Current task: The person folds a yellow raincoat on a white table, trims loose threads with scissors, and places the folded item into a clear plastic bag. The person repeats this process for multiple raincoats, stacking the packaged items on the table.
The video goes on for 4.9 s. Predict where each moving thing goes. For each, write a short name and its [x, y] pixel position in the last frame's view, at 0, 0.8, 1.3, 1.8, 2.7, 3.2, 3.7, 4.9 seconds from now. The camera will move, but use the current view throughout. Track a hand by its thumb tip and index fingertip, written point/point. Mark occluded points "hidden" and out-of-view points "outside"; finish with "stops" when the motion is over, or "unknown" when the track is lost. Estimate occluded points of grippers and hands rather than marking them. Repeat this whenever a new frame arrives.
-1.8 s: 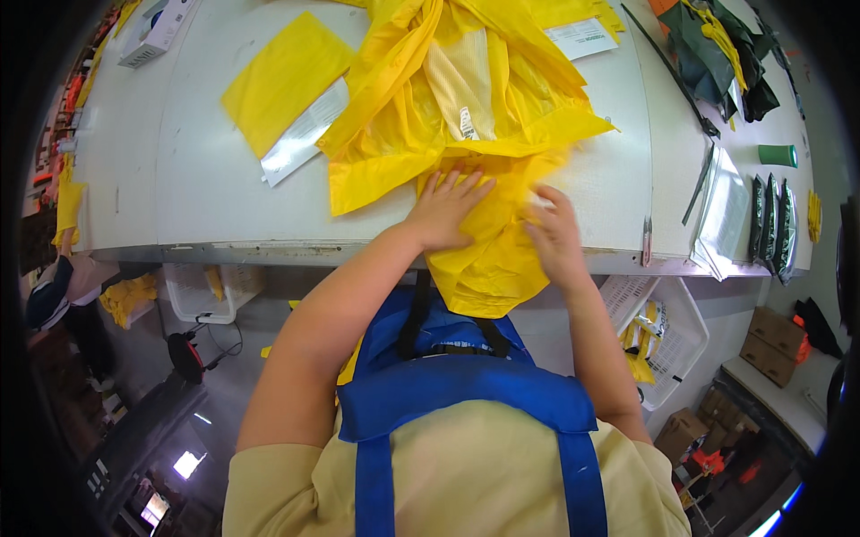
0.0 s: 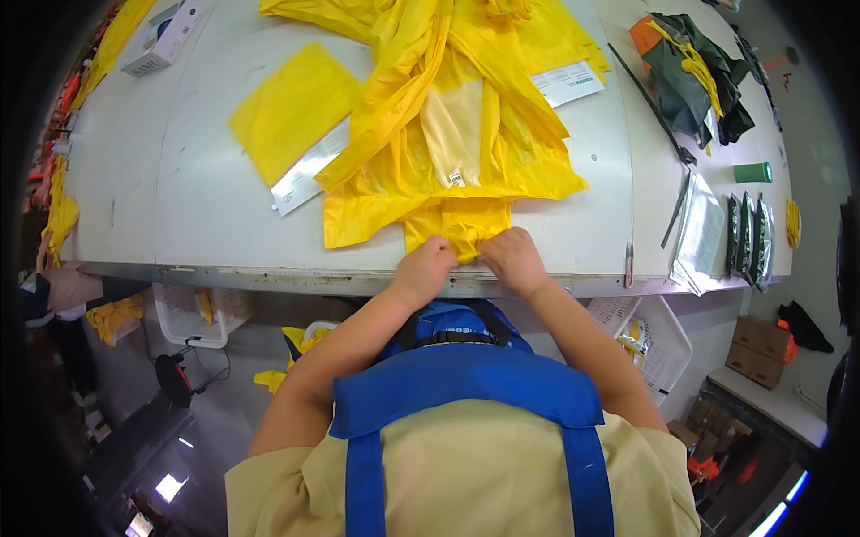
yellow raincoat: [450, 114] [436, 90] [431, 75] [435, 63] [440, 62] [435, 61] [437, 93] [450, 121]
left hand: [450, 267]/[450, 255] [452, 220]/[446, 215] [455, 216]/[453, 202] [463, 219]/[461, 206] [452, 196]/[453, 184] [445, 192]/[443, 184] [440, 217]/[438, 212] [502, 232]/[495, 230]
right hand: [484, 262]/[481, 248] [481, 215]/[478, 204] [483, 205]/[482, 184] [484, 223]/[485, 192] [495, 190]/[498, 181] [504, 198]/[500, 173] [495, 221]/[495, 217] [518, 229]/[521, 222]

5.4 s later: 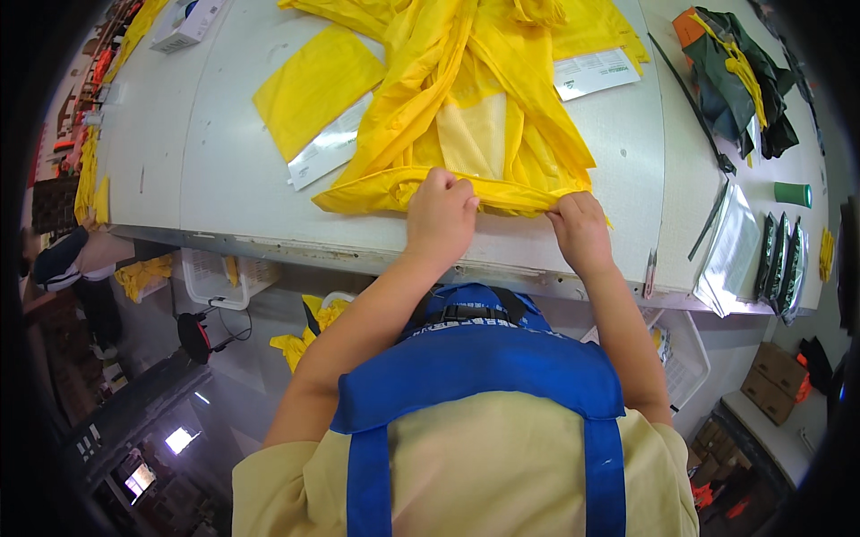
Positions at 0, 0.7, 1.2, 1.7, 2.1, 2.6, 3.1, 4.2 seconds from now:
yellow raincoat: [464, 101] [448, 94] [442, 89] [431, 89] [461, 79] [448, 97] [480, 108] [486, 122]
thread snips (small scissors): [650, 274] [650, 274] [650, 274] [650, 274] [650, 274] [653, 258] [643, 253] [557, 239]
left hand: [476, 206]/[471, 202] [459, 207]/[458, 201] [450, 205]/[449, 199] [378, 165]/[373, 164] [337, 169]/[304, 138] [356, 181]/[378, 151] [465, 208]/[478, 172] [496, 242]/[489, 238]
right hand: [550, 216]/[558, 215] [485, 213]/[493, 207] [471, 206]/[484, 202] [492, 206]/[506, 204] [555, 204]/[566, 208] [645, 251]/[664, 245] [653, 213]/[650, 191] [514, 243]/[541, 220]

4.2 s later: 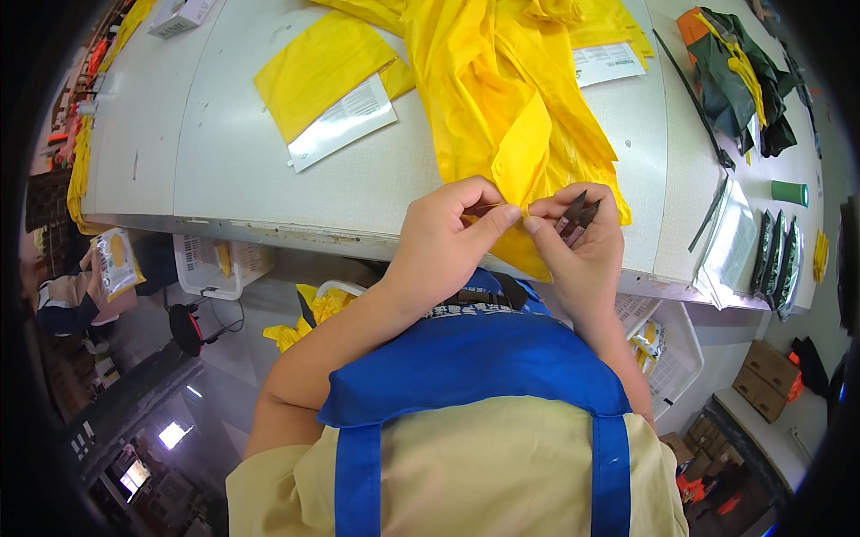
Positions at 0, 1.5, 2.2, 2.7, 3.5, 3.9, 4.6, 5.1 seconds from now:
yellow raincoat: [504, 101] [523, 118] [530, 115] [531, 114] [520, 117] [505, 118] [482, 101] [481, 70]
thread snips (small scissors): [575, 219] [627, 212] [575, 254] [578, 262] [577, 262] [511, 208] [607, 177] [594, 173]
left hand: [513, 220]/[505, 216] [532, 227]/[532, 221] [546, 224]/[547, 218] [536, 211]/[542, 206] [514, 212]/[519, 211] [300, 287]/[299, 257] [497, 265]/[459, 199] [520, 229]/[527, 176]
right hand: [531, 222]/[558, 199] [615, 205]/[606, 189] [594, 244]/[554, 242] [600, 254]/[557, 254] [596, 249]/[564, 250] [482, 220]/[498, 223] [567, 191]/[587, 184] [565, 190]/[576, 178]

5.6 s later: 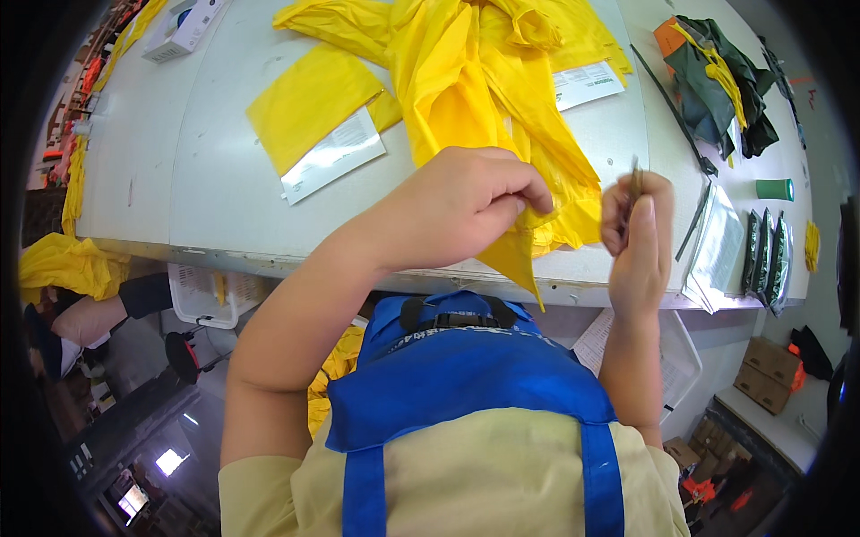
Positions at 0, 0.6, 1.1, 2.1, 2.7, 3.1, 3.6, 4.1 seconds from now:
yellow raincoat: [484, 101] [489, 103] [491, 103] [488, 103] [474, 112] [476, 118] stops
thread snips (small scissors): [634, 192] [565, 237] [570, 243] [562, 236] [562, 234] [517, 258] [509, 249] [550, 244]
left hand: [514, 206]/[539, 209] [524, 207]/[545, 208] [523, 209]/[541, 210] [502, 215]/[504, 193] [436, 217]/[444, 205] [429, 212]/[439, 203] [440, 215]/[446, 204] [441, 214]/[447, 206]
right hand: [619, 197]/[611, 183] [556, 255]/[581, 231] [560, 260]/[583, 238] [514, 236]/[520, 235] [530, 247]/[520, 242] [502, 281]/[519, 244] [499, 274]/[521, 243] [520, 266]/[541, 235]

